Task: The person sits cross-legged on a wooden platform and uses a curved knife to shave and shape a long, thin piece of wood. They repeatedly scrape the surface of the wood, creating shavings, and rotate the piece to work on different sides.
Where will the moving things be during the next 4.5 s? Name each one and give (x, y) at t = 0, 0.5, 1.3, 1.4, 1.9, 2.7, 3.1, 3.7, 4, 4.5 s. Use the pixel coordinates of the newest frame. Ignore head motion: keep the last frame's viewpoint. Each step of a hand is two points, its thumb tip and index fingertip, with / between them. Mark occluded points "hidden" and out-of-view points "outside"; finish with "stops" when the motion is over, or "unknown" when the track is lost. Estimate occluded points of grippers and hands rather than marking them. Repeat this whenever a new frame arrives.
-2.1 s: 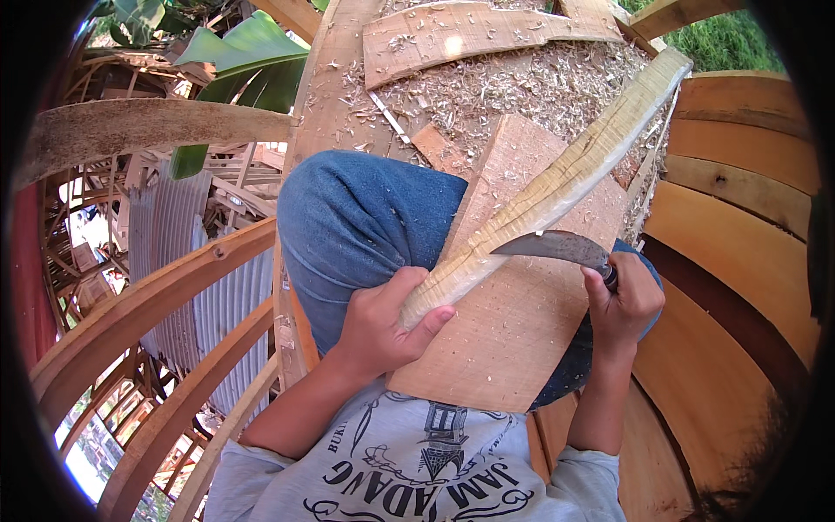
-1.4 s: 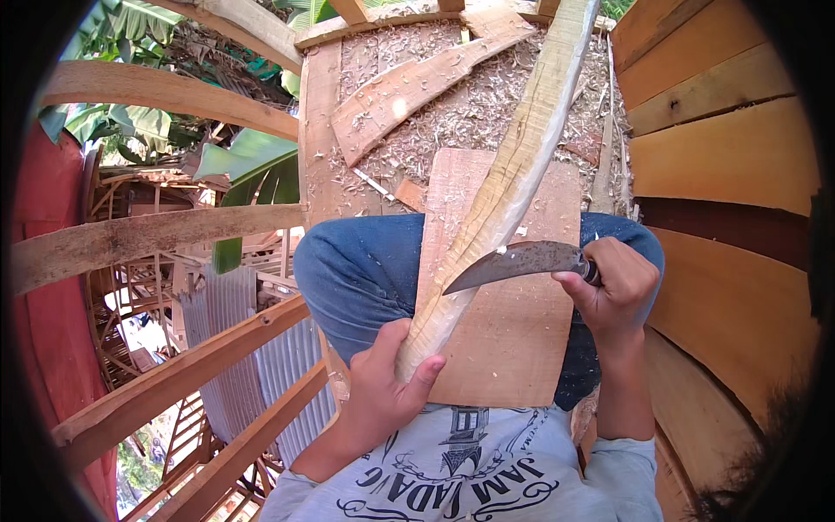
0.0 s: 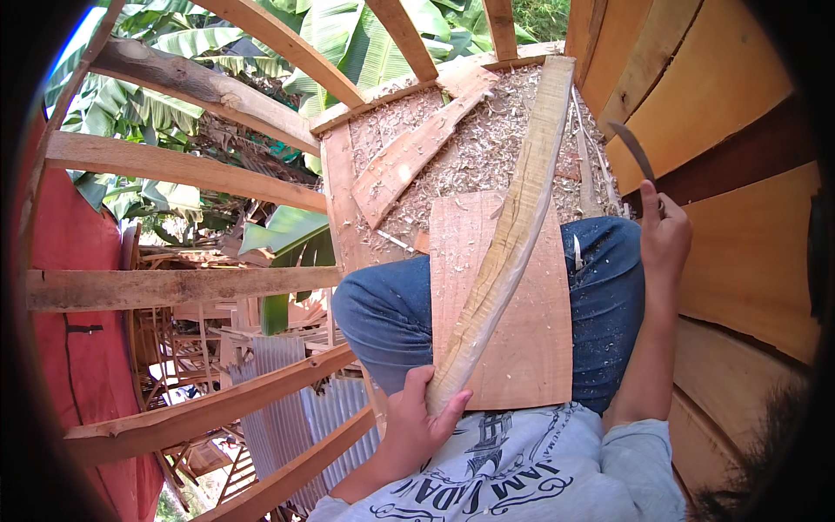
long thin wooden stick: (517, 232) (478, 223) (493, 224) (500, 226) (446, 232) (405, 221) (387, 316) (509, 290) (515, 268) (529, 248)
curved knife: (643, 163) (501, 310) (493, 335) (522, 278) (573, 189) (541, 172) (565, 187) (587, 193) (625, 171) (562, 230)
left hand: (464, 388)/(439, 367) (448, 381)/(443, 366) (443, 399)/(457, 382) (451, 407)/(456, 388) (416, 396)/(426, 374) (423, 395)/(441, 367) (437, 451)/(455, 426) (498, 390)/(509, 382) (504, 367)/(504, 367) (504, 350)/(506, 351)
right hand: (641, 194)/(652, 227) (505, 328)/(559, 319) (505, 342)/(561, 328) (536, 286)/(586, 286) (561, 209)/(581, 231) (536, 199)/(548, 204) (555, 218)/(561, 218) (580, 219)/(591, 218) (604, 198)/(600, 214) (560, 249)/(601, 256)

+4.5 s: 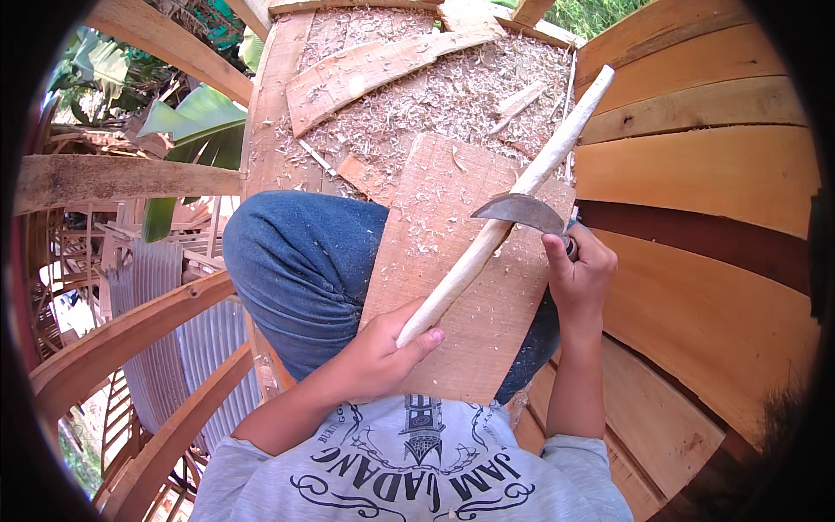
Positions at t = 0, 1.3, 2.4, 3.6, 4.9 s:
long thin wooden stick: (502, 222) (508, 181) (426, 150) (401, 129) (413, 137)
curved knife: (538, 215) (656, 189) (617, 185) hidden hidden
left hand: (444, 332)/(441, 331) (428, 318)/(424, 317) (402, 225)/(399, 225) (405, 200)/(413, 192) (413, 214)/(411, 196)
right hand: (534, 236)/(565, 257) (635, 195)/(610, 233) (610, 183)/(604, 194) (614, 151)/(610, 160) (586, 149)/(581, 166)

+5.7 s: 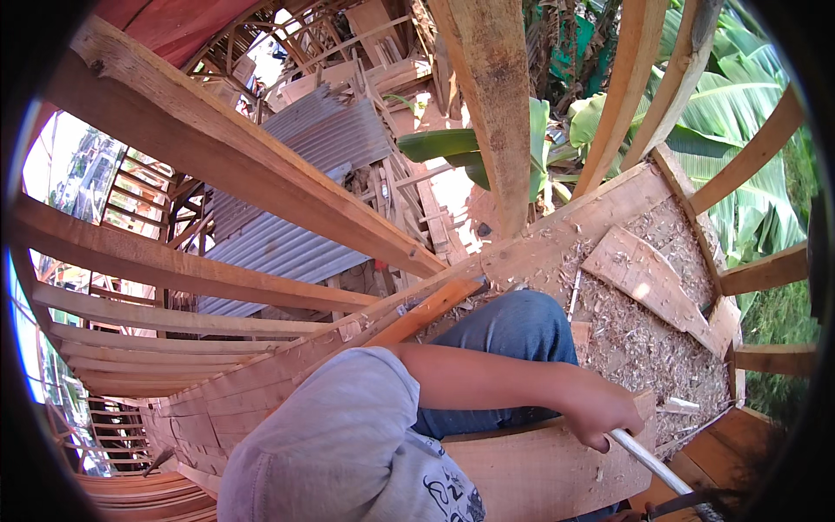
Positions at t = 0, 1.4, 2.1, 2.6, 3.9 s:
long thin wooden stick: (642, 455) (653, 462) (681, 393) (666, 337) (682, 378)
curved knife: (678, 504) (660, 514) (670, 511) (671, 473) hidden
left hand: (598, 448)/(615, 434) (586, 437)/(604, 426) (612, 408)/(622, 390) (621, 368)/(623, 356) (644, 409)/(648, 384)
right hand: (646, 517)/(630, 515) (632, 521)/(633, 501) outside/(647, 506) (656, 484)/(647, 479) (640, 406)/(665, 371)

